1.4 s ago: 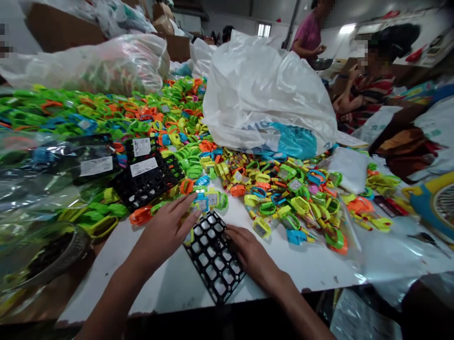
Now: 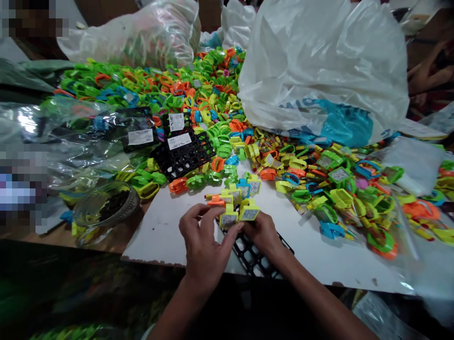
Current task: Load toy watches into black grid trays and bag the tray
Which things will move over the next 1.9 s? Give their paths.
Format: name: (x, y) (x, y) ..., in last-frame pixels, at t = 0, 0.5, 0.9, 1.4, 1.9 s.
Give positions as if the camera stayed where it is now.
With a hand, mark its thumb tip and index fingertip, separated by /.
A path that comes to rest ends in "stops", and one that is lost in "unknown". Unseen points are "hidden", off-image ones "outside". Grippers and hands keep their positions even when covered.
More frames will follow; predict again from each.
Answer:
left hand: (233, 222)/(221, 209) (229, 226)/(219, 212) (230, 226)/(220, 208) (249, 202)/(246, 177) (256, 203)/(251, 174)
right hand: (240, 222)/(237, 222) (236, 221)/(238, 225) (235, 220)/(230, 219) (233, 221)/(230, 215) (290, 195)/(284, 189)

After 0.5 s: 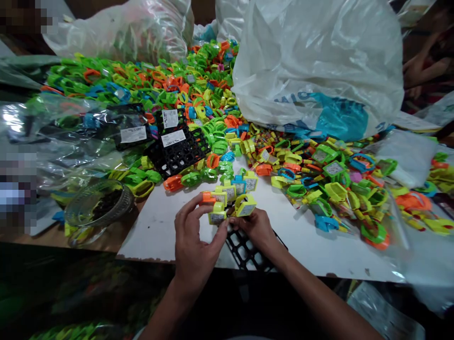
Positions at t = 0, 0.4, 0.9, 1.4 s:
left hand: (223, 222)/(212, 209) (224, 222)/(213, 204) (242, 198)/(239, 173) (250, 198)/(245, 170)
right hand: (231, 217)/(233, 221) (230, 216)/(225, 215) (229, 217)/(225, 211) (285, 190)/(278, 184)

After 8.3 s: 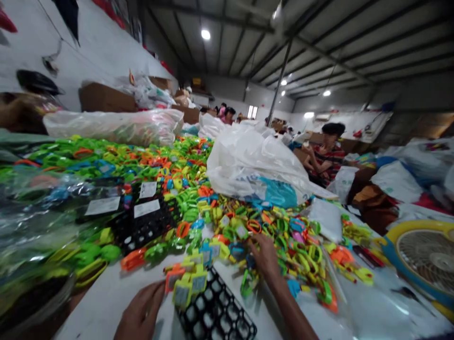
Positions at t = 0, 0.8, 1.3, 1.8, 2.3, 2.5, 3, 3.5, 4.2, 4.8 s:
green toy watch: hidden (226, 272) (214, 285) (208, 288) hidden hidden hidden hidden hidden hidden
green toy watch: hidden hidden hidden hidden hidden (247, 232) (229, 263) (221, 281) hidden hidden
yellow toy watch: hidden hidden hidden hidden hidden hidden hidden hidden (273, 272) (235, 258)
right hand: (251, 244)/(249, 245) (212, 292)/(214, 287) (211, 294)/(206, 286) (211, 297)/(205, 290) (243, 248)/(241, 245) (248, 246)/(248, 245) (219, 283)/(218, 276) (219, 288)/(213, 285) (281, 287)/(284, 286) (223, 277)/(223, 277)

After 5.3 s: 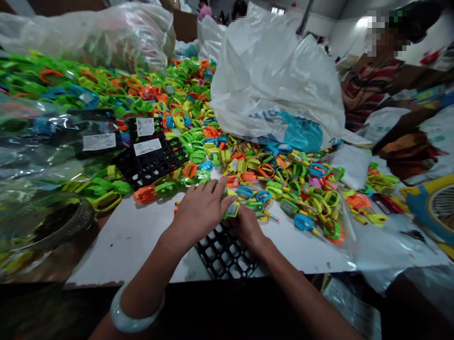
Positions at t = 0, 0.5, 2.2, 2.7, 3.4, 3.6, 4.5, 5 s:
black grid tray: (226, 249) (226, 249) hidden hidden (210, 257) (209, 259) (216, 246) (217, 248)
green toy watch: hidden hidden hidden hidden (217, 231) (200, 240) (188, 232) (188, 232)
right hand: (231, 217)/(225, 212) (273, 212)/(270, 211) unknown

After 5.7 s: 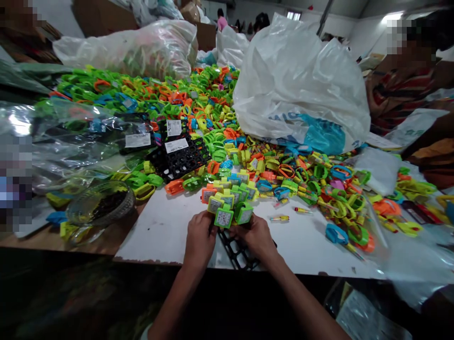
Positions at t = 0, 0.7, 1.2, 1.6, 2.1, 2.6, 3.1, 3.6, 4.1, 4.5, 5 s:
black grid tray: (241, 240) (244, 236) (245, 234) (245, 241) (245, 242) (246, 241) (246, 240) (246, 238) (256, 229) stops
blue toy watch: (336, 234) (336, 234) (335, 232) (261, 204) (253, 202) (258, 204) (247, 203) (248, 203) (250, 207) stops
yellow toy watch: hidden hidden hidden hidden hidden hidden hidden hidden hidden (301, 190) (261, 200)
left hand: (213, 224)/(216, 217) (213, 224)/(215, 217) (213, 223)/(215, 218) (227, 231)/(222, 223) (225, 226)/(226, 227) (226, 225)/(227, 225) (227, 224)/(228, 223) (227, 224)/(230, 220) (242, 196)/(235, 176) (258, 187)/(254, 170) (256, 189)/(254, 172)
right hand: (230, 226)/(233, 224) (232, 223)/(227, 219) (337, 240)/(344, 242) (247, 217)/(248, 213) (246, 215)/(242, 214) (246, 215)/(245, 214) (249, 219)/(240, 214) (253, 216)/(247, 213) (317, 202)/(317, 196) (304, 194)/(303, 196) (249, 213)/(248, 210)

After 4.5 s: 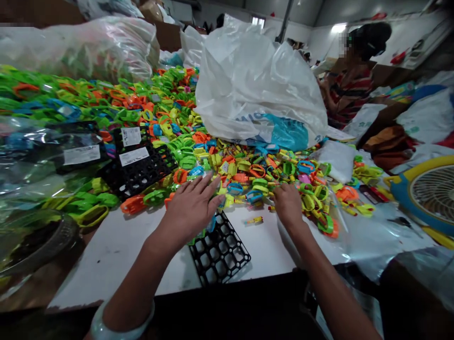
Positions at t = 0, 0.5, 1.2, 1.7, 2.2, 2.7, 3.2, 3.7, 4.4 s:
yellow toy watch: (273, 190) (232, 208) (223, 216) hidden hidden hidden hidden hidden hidden
green toy watch: hidden hidden hidden hidden hidden (246, 198) (247, 204) (232, 218) hidden
left hand: (224, 196)/(221, 178) (221, 198)/(220, 180) (225, 199)/(220, 180) (223, 200)/(216, 182) (221, 201)/(214, 182) (227, 199)/(224, 180) (227, 197)/(225, 180) (230, 199)/(226, 180) (236, 192)/(228, 174)
right hand: (276, 194)/(276, 196) (219, 225)/(219, 221) (220, 229)/(214, 223) (256, 200)/(246, 191) unknown

